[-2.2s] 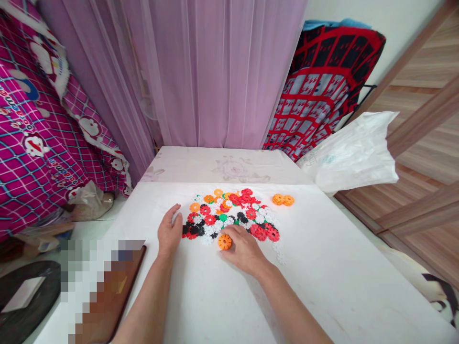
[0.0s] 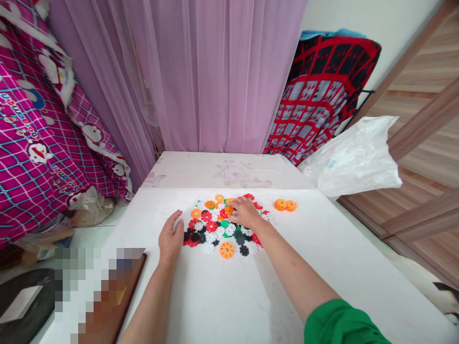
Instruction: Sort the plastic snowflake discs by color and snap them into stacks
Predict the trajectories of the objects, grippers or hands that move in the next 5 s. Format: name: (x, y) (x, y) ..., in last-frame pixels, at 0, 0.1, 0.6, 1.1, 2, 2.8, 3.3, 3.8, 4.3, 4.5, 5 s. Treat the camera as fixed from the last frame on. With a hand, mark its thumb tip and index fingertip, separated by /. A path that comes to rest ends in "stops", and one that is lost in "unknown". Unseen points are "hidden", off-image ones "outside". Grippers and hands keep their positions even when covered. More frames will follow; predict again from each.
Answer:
orange snowflake disc: (229, 211) (228, 212) (228, 211) (229, 210) (228, 249) (227, 249) (227, 249) (227, 249) (227, 249) hidden hidden
orange snowflake disc: hidden hidden hidden hidden hidden hidden (224, 216) (225, 214) (230, 221) (230, 244) (228, 248)
right hand: (230, 217)/(229, 209) (229, 218)/(229, 211) (228, 218)/(227, 209) (226, 218)/(227, 210) (227, 258)/(224, 239) (220, 219)/(215, 215) (234, 219)/(231, 221) (223, 220)/(221, 215) (235, 218)/(233, 222) (233, 240)/(234, 241) (235, 242)/(232, 244)

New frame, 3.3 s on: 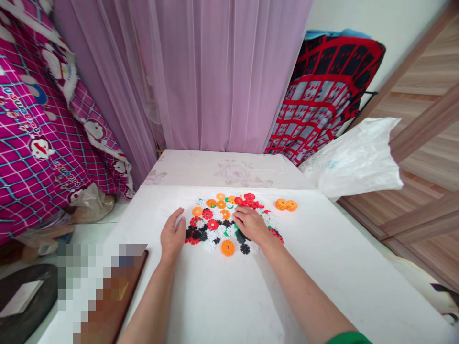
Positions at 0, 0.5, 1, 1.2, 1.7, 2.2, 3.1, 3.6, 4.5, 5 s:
orange snowflake disc: (225, 214) (226, 213) (231, 219) (231, 242) (229, 246) (228, 248) (228, 248) (228, 248) hidden hidden
orange snowflake disc: (222, 204) (222, 204) (222, 204) (222, 204) (222, 204) (222, 204) (221, 204) (221, 206) (229, 246) (227, 247)
right hand: (235, 218)/(232, 219) (224, 219)/(222, 213) (236, 217)/(235, 221) (235, 238)/(235, 239) (236, 240)/(233, 242) (236, 246)/(230, 244) (217, 208)/(223, 204) (220, 211)/(222, 204) (230, 252)/(226, 238) (239, 222)/(235, 219)

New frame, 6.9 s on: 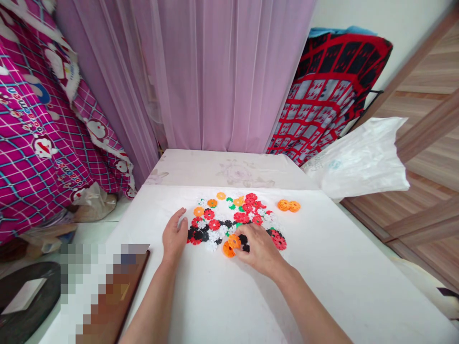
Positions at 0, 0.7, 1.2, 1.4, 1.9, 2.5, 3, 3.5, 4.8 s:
orange snowflake disc: (242, 200) (242, 200) (242, 200) (242, 200) (242, 201) (234, 244) (230, 248) (232, 249) hidden
orange snowflake disc: (237, 203) (237, 203) (237, 203) (237, 203) (237, 203) (237, 203) (237, 203) (237, 203) (233, 248)
right hand: (240, 249)/(236, 238) (241, 254)/(236, 246) (248, 254)/(239, 257) (249, 226)/(242, 226) (239, 206)/(240, 202) (236, 252)/(232, 242) (229, 255)/(225, 240) (227, 260)/(224, 244) (236, 256)/(231, 242)

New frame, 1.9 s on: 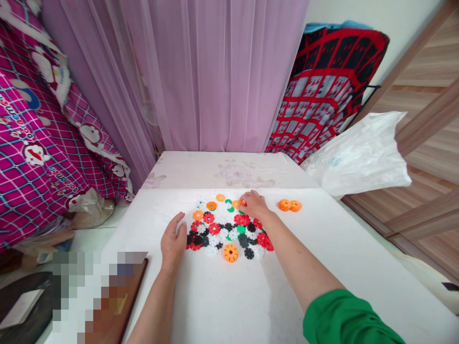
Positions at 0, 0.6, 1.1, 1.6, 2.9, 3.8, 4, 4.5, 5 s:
orange snowflake disc: (242, 203) (235, 248) (231, 252) (233, 253) hidden hidden hidden hidden hidden
orange snowflake disc: (236, 204) (236, 204) (236, 204) (236, 204) (234, 253) (232, 253) (232, 253) (232, 253) hidden
orange snowflake disc: (220, 198) (220, 198) (220, 198) (220, 198) (220, 198) (220, 198) (220, 198) (220, 198) (236, 244)
right hand: (240, 207)/(240, 203) (237, 256)/(233, 246) (231, 260)/(226, 243) (229, 265)/(225, 247) (238, 260)/(233, 246) (251, 253)/(246, 259) (237, 217)/(230, 216) (219, 202)/(220, 194) (240, 251)/(236, 237)

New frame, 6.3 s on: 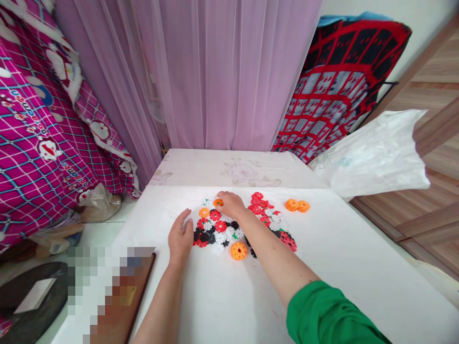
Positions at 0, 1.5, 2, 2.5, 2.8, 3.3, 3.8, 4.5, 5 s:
stack of orange snowflake discs: (239, 251) (239, 251) (239, 251) (239, 251) (239, 251) (239, 251) (239, 251) (242, 248) (282, 235)
orange snowflake disc: (218, 203) (238, 250) hidden hidden hidden hidden hidden hidden hidden
orange snowflake disc: (204, 212) (204, 213) (202, 211) (243, 245) (241, 246) (238, 247) (238, 247) hidden hidden
left hand: (189, 220)/(190, 211) (181, 219)/(182, 210) (183, 219)/(184, 210) (185, 219)/(185, 210) (193, 229)/(195, 219) (223, 260)/(230, 247) (219, 256)/(227, 245) (213, 253)/(219, 241) (213, 253)/(218, 241)
right hand: (218, 206)/(217, 197) (208, 214)/(209, 212) (201, 214)/(204, 206) (247, 253)/(240, 242) (245, 252)/(240, 241) (253, 252)/(247, 253) (249, 261)/(244, 232) (237, 254)/(241, 226) (276, 238)/(282, 215)

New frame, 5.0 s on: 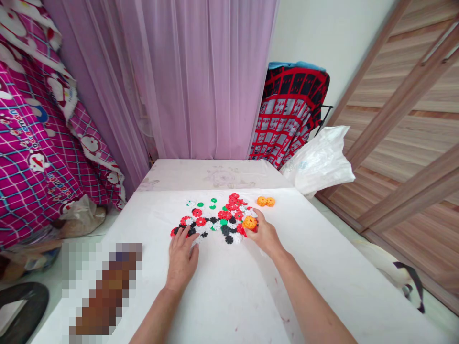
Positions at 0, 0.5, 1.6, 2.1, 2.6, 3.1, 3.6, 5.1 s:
stack of orange snowflake discs: (250, 224) (272, 213) (273, 208) stops
left hand: (194, 244)/(199, 235) (194, 245)/(198, 236) (193, 245)/(197, 237) (192, 230)/(177, 219) (202, 226)/(189, 213) (201, 200)/(196, 194) (199, 238)/(194, 216) (197, 223)/(194, 214)
right hand: (247, 228)/(252, 209) (269, 216)/(277, 202) (272, 212)/(282, 203) (259, 225)/(265, 216) (223, 215)/(224, 206) (226, 197)/(225, 193) (241, 216)/(242, 210) (225, 198)/(218, 201)

